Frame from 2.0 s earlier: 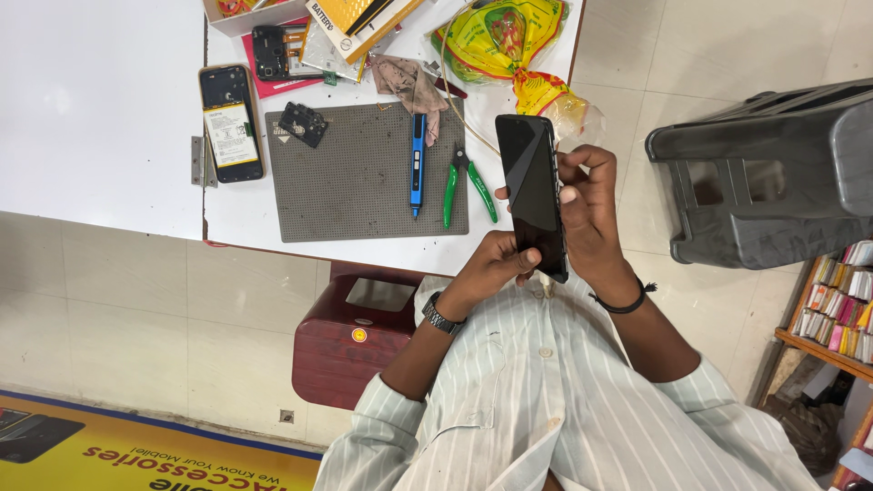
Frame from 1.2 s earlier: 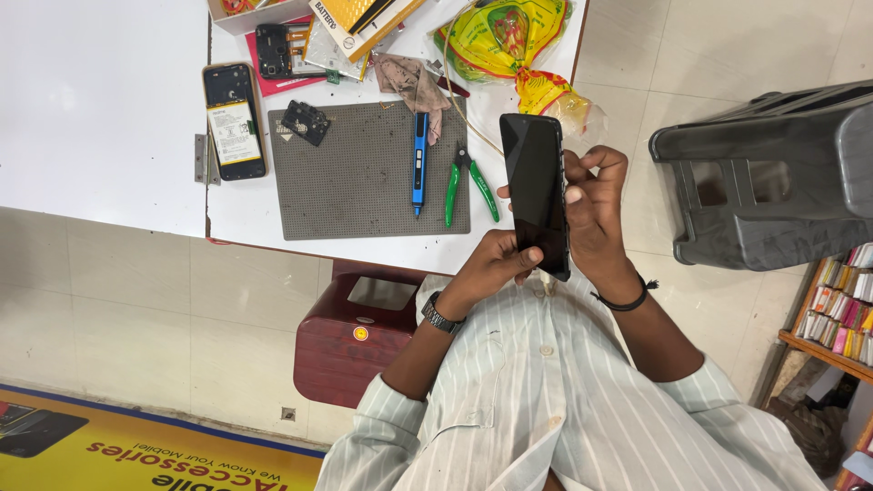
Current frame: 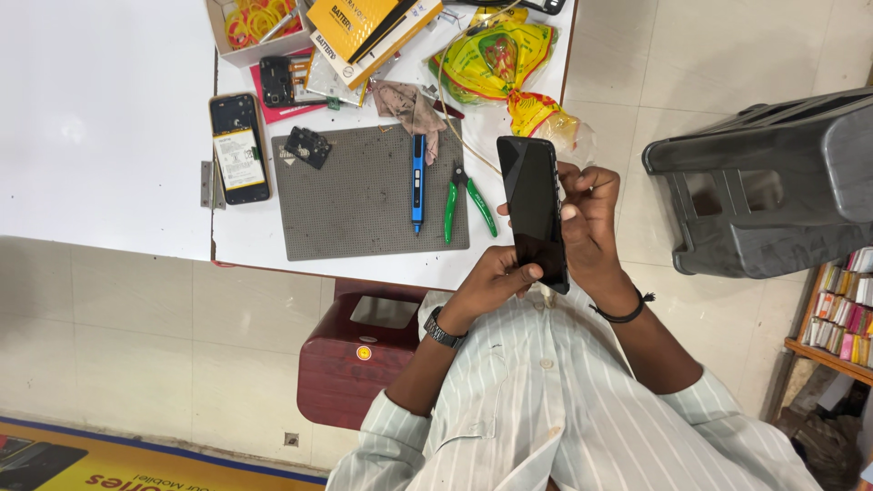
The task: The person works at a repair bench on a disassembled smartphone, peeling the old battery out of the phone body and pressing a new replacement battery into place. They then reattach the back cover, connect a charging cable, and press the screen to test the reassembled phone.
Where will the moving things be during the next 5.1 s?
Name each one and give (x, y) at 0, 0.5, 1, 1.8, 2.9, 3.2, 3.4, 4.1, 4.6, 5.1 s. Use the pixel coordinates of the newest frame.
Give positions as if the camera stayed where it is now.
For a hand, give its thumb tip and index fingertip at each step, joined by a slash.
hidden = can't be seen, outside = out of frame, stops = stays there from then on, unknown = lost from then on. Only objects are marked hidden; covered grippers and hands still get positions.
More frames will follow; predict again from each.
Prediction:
black smartphone with exposed battery: (532, 211) (531, 211) (526, 212) (527, 211) (520, 209) (525, 213) (523, 213) (526, 279) (536, 278) (541, 279)
white charging cable: (454, 130) (455, 125) (451, 121) (451, 120) (450, 117) (450, 122) (450, 121) (477, 180) (487, 182) (487, 177)
left hand: (541, 270)/(549, 273) (539, 266)/(549, 266) (534, 265)/(545, 266) (535, 267)/(547, 264) (528, 266)/(540, 273) (527, 270)/(537, 282) (525, 270)/(539, 277) (507, 336)/(529, 338) (511, 328)/(516, 338) (514, 336)/(516, 342)
right hand: (567, 211)/(574, 185) (563, 208)/(572, 185) (558, 208)/(566, 187) (560, 210)/(567, 187) (545, 224)/(538, 184) (525, 236)/(537, 180) (533, 228)/(531, 180) (537, 232)/(529, 233) (569, 246)/(547, 251) (570, 246)/(568, 272)

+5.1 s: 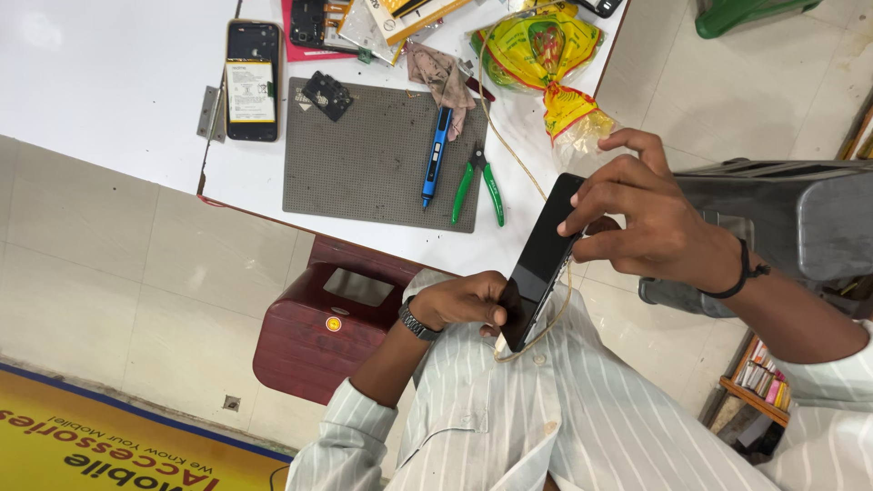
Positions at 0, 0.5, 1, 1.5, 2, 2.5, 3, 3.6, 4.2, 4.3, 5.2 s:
white charging cable: (507, 147) (510, 156) (513, 159) (511, 160) (512, 163) (514, 163) stops
left hand: (500, 318)/(497, 327) (506, 329)/(512, 337) (512, 332)/(513, 343) (511, 330)/(519, 347) (514, 333)/(517, 348) (518, 335)/(522, 349) stops

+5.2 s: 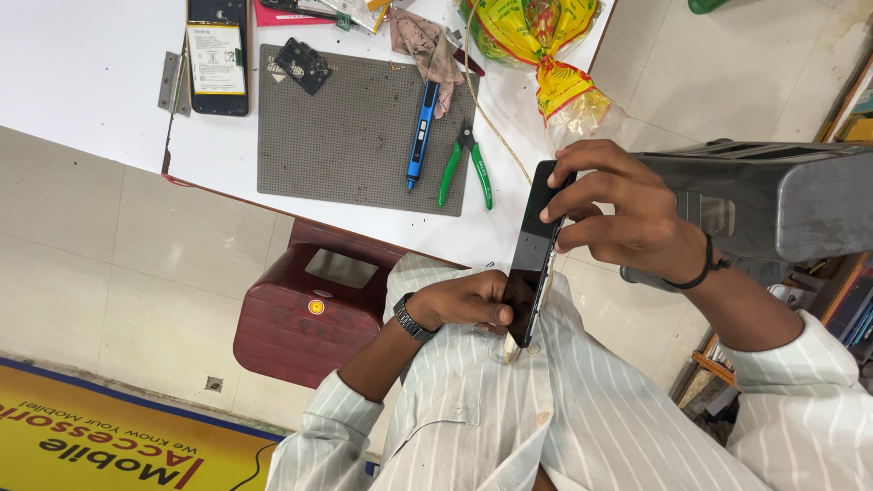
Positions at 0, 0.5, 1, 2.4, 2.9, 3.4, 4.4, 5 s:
black smartphone with exposed battery: (535, 252) (535, 253) (536, 253) (553, 253) (558, 254) stops
white charging cable: (499, 136) (500, 137) (500, 140) (508, 136) (511, 139) (510, 145) (517, 145) (519, 147)
left hand: (503, 316)/(509, 334) (506, 317)/(508, 333) (505, 316)/(510, 334) (524, 320)/(513, 330) (527, 318)/(510, 330) (523, 321)/(504, 329) (532, 319)/(533, 337) (533, 320)/(518, 334)
right hand: (560, 220)/(564, 236) (563, 225)/(568, 237) (565, 221)/(566, 238) (577, 238)/(586, 240) (582, 239)/(595, 241) (579, 239)/(591, 249) (579, 234)/(591, 240) (581, 236)/(596, 243)

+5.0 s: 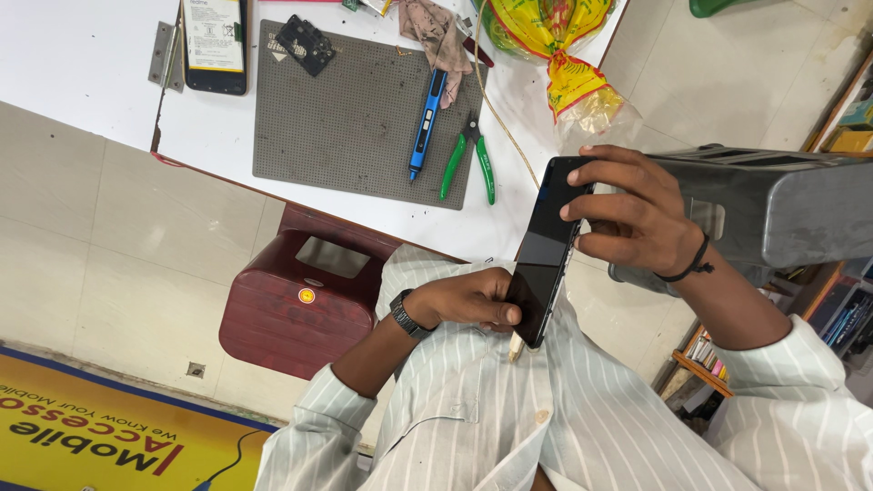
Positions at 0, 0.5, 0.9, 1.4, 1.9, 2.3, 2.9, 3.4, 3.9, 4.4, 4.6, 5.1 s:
black smartphone with exposed battery: (547, 251) (551, 249) (552, 248) (552, 252) (553, 252) (552, 252) (547, 248) (533, 199) (524, 164) (486, 194) (482, 190) (481, 186)
white charging cable: (507, 134) (509, 133) (511, 133) (513, 131) (511, 128) (512, 128) (516, 131) (484, 136) (386, 160) (329, 150) (321, 141) (318, 130)
left hand: (515, 314)/(500, 328) (519, 314)/(498, 327) (518, 314)/(511, 330) (521, 322)/(527, 336) (521, 321)/(507, 330) (519, 323)/(497, 329) (502, 311)/(503, 329) (472, 189)/(491, 239) (398, 269)/(396, 251) (447, 158)/(444, 130) (434, 158)/(438, 132) (430, 161)/(442, 154)
right hand: (567, 228)/(581, 235) (576, 215)/(588, 237) (571, 217)/(587, 233) (568, 224)/(584, 242) (572, 226)/(586, 240) (577, 232)/(588, 244) (589, 193)/(584, 212) (618, 170)/(594, 160) (575, 171)/(570, 156) (536, 205)/(544, 186) (531, 208)/(540, 189) (528, 207)/(537, 192)

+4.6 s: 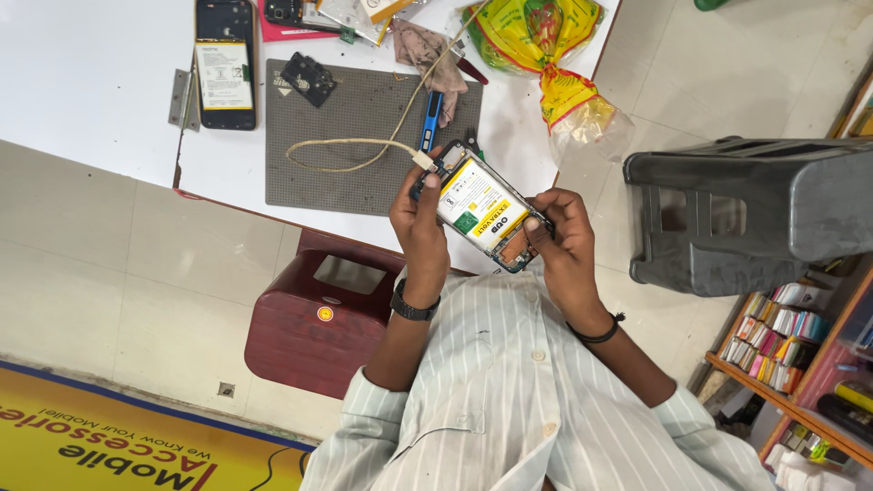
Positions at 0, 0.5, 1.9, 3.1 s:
black smartphone with exposed battery: (482, 206) (481, 202) (464, 274) (470, 332)
white charging cable: (327, 169) (324, 159) (256, 177) (307, 228)
left hand: (433, 178)/(437, 153) (430, 180)/(442, 173) (383, 288)/(405, 254) (411, 398)/(431, 378)
right hand: (529, 220)/(537, 202) (526, 220)/(534, 205) (520, 256)/(566, 262) (527, 289)/(546, 298)

